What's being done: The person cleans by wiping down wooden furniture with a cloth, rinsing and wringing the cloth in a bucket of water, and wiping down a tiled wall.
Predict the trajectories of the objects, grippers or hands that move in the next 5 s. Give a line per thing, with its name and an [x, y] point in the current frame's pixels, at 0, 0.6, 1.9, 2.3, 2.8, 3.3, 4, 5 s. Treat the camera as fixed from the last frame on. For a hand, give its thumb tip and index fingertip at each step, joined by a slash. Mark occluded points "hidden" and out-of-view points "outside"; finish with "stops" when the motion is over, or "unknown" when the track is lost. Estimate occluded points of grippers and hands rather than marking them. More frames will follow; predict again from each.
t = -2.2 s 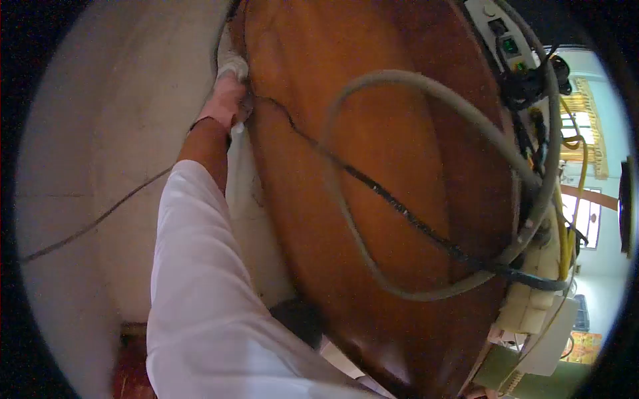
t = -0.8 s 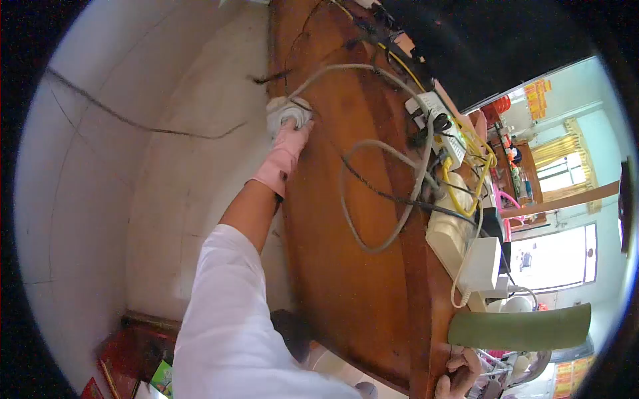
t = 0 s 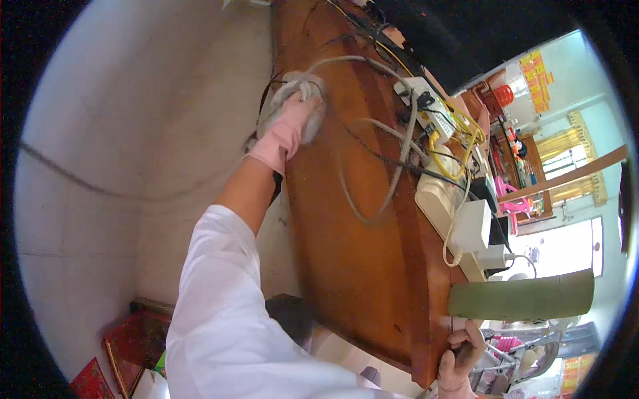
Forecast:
white cleaning cloth: [296, 100] [318, 186] outside [463, 324] [430, 352] [468, 311] [471, 294] [345, 307]
left hand: [314, 101]/[312, 99] [332, 215]/[326, 196] outside/[428, 391] unknown
right hand: [444, 357]/[470, 322] [445, 351]/[469, 327] outside/[438, 371] [461, 334]/[475, 313] [419, 357]/[448, 339] [465, 309]/[479, 310] [470, 295]/[480, 293] [344, 312]/[356, 301]

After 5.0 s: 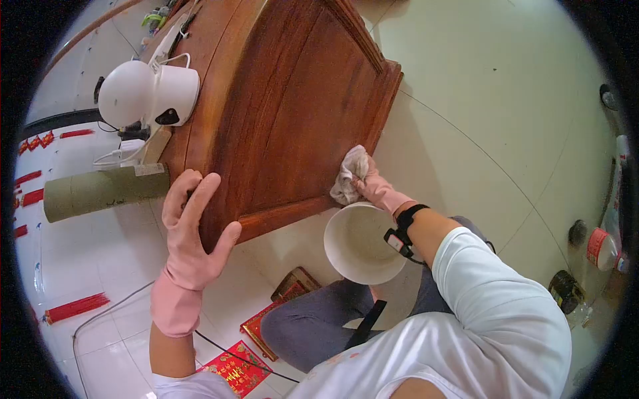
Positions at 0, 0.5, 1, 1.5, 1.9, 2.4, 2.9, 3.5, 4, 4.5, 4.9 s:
white cleaning cloth: [350, 174] [375, 112] [379, 114] [390, 128] [399, 123] [375, 195] [381, 135] [398, 59] [353, 21] [354, 37] [298, 120]
left hand: [228, 227]/[213, 182] [228, 232]/[212, 186] [231, 236]/[213, 186] [232, 236]/[210, 188] [229, 234]/[205, 186] [236, 236]/[205, 186] [233, 238]/[204, 188] [230, 240]/[209, 197] [229, 239]/[211, 196] [236, 240]/[211, 194] [222, 251]/[198, 193]
right hand: [354, 179]/[363, 156] [377, 104]/[385, 91] [384, 107]/[392, 91] [392, 116]/[390, 115] [395, 109]/[399, 106] [374, 187]/[379, 185] [375, 175]/[371, 157] [393, 62]/[403, 54] [349, 44]/[368, 15] [333, 62]/[347, 36] [296, 163]/[288, 130]

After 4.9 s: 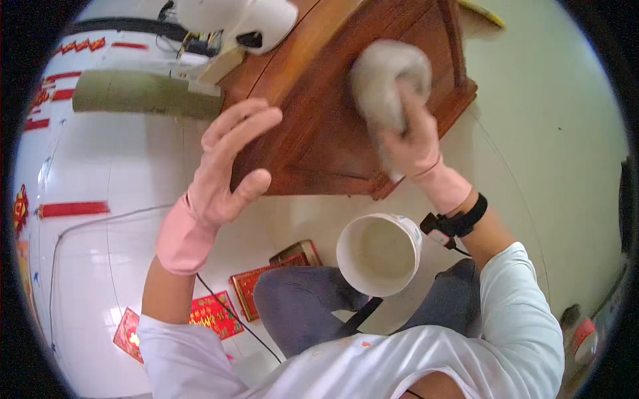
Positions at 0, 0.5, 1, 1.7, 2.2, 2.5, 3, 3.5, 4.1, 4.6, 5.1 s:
white cleaning cloth: [387, 88] [354, 182] [390, 173] [391, 188] [393, 193] [459, 132] [460, 143] [395, 196] [331, 260] [366, 244] [384, 249]
left hand: [275, 179]/[271, 113] [279, 177]/[276, 102] [287, 184]/[278, 105] [302, 192]/[284, 107] [295, 201]/[277, 114] [301, 197]/[280, 105] [303, 195]/[288, 105] [252, 180]/[225, 125] [274, 243]/[294, 235] [371, 252]/[365, 246] [365, 243]/[370, 244]
right hand: [369, 127]/[375, 93] [356, 213]/[341, 199] [394, 190]/[389, 182] [399, 202]/[382, 197] [400, 201]/[387, 196] [466, 139]/[455, 126] [453, 139]/[454, 135] [394, 196]/[395, 187] [345, 265]/[348, 240] [384, 265]/[372, 243] [390, 245]/[393, 239]

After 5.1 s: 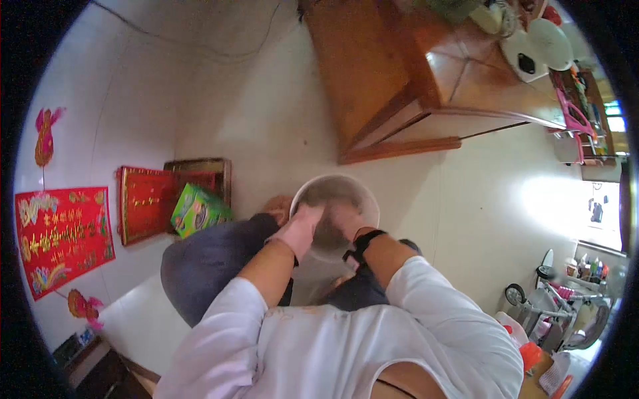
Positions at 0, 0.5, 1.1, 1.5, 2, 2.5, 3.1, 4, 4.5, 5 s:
white cleaning cloth: [327, 214] [332, 213] [329, 214] [333, 199] [339, 207] [324, 198] [335, 215] [324, 206] [321, 204] [348, 226]
left hand: [323, 201]/[318, 203] [324, 198]/[324, 201] [327, 209]/[320, 210] [322, 193]/[320, 196] [318, 184]/[318, 195] [322, 198]/[315, 202] [323, 201]/[328, 204] [327, 224]/[325, 224] [342, 232]/[340, 226] [356, 218]/[350, 218]
right hand: [331, 213]/[333, 209] [336, 219]/[334, 209] [336, 219]/[335, 213] [340, 215]/[341, 188] [357, 217]/[353, 204] [334, 209]/[330, 201] [352, 220]/[343, 211] [335, 224]/[332, 209] [337, 217]/[337, 208] [349, 215]/[354, 208]

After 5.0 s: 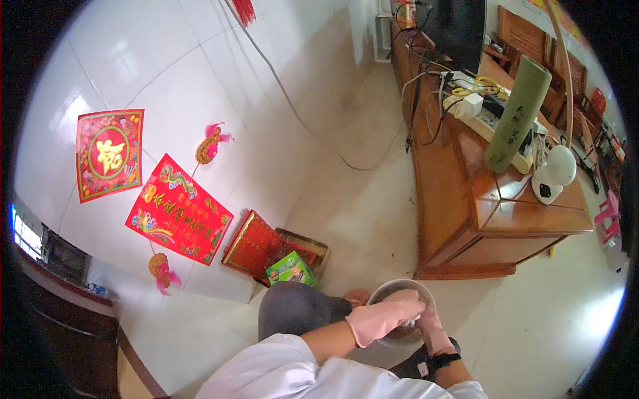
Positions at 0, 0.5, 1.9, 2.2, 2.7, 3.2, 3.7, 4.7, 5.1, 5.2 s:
white cleaning cloth: [409, 319] [406, 312] [410, 313] [414, 313] [412, 311] [416, 312] stops
left hand: [419, 309]/[414, 310] [404, 295]/[415, 308] [402, 292]/[416, 298] [409, 307]/[409, 308] [405, 299]/[407, 296] [422, 299]/[416, 301] [421, 301]/[415, 303] [413, 287]/[418, 293] [419, 300]/[413, 294] [424, 303]/[419, 297]
right hand: [411, 314]/[416, 311] [406, 324]/[415, 313] [431, 301]/[418, 295] [436, 301]/[417, 295] [434, 307]/[434, 297] [430, 303]/[420, 298] [421, 303]/[418, 292] [435, 293]/[433, 287] [431, 299]/[420, 293] [429, 298]/[417, 293]

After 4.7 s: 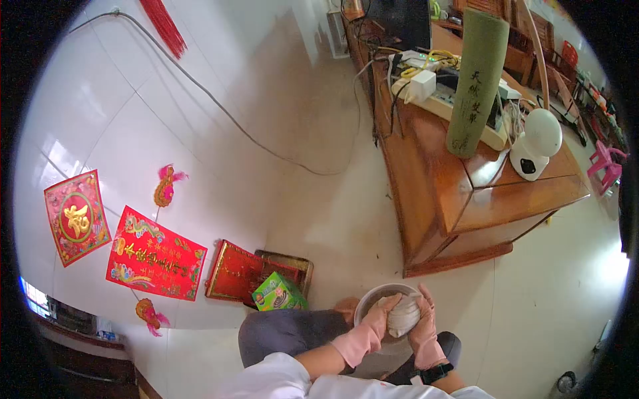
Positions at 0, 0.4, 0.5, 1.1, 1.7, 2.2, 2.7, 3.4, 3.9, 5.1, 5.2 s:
white cleaning cloth: [403, 315] [402, 317] [405, 317] [408, 318] [417, 333] [393, 326] [395, 329] [419, 304] hidden hidden hidden
left hand: [396, 293]/[405, 297] [405, 306]/[398, 301] [409, 309]/[404, 303] [414, 319]/[411, 312] [418, 334]/[421, 323] [413, 355]/[415, 352] [407, 357]/[409, 354] [436, 349]/[453, 338] unknown
right hand: [419, 297]/[417, 290] [418, 302]/[405, 298] [415, 302]/[402, 299] [412, 304]/[395, 300] [407, 309]/[392, 305] [393, 316]/[377, 321] [384, 325]/[380, 326] [428, 280]/[414, 288] unknown

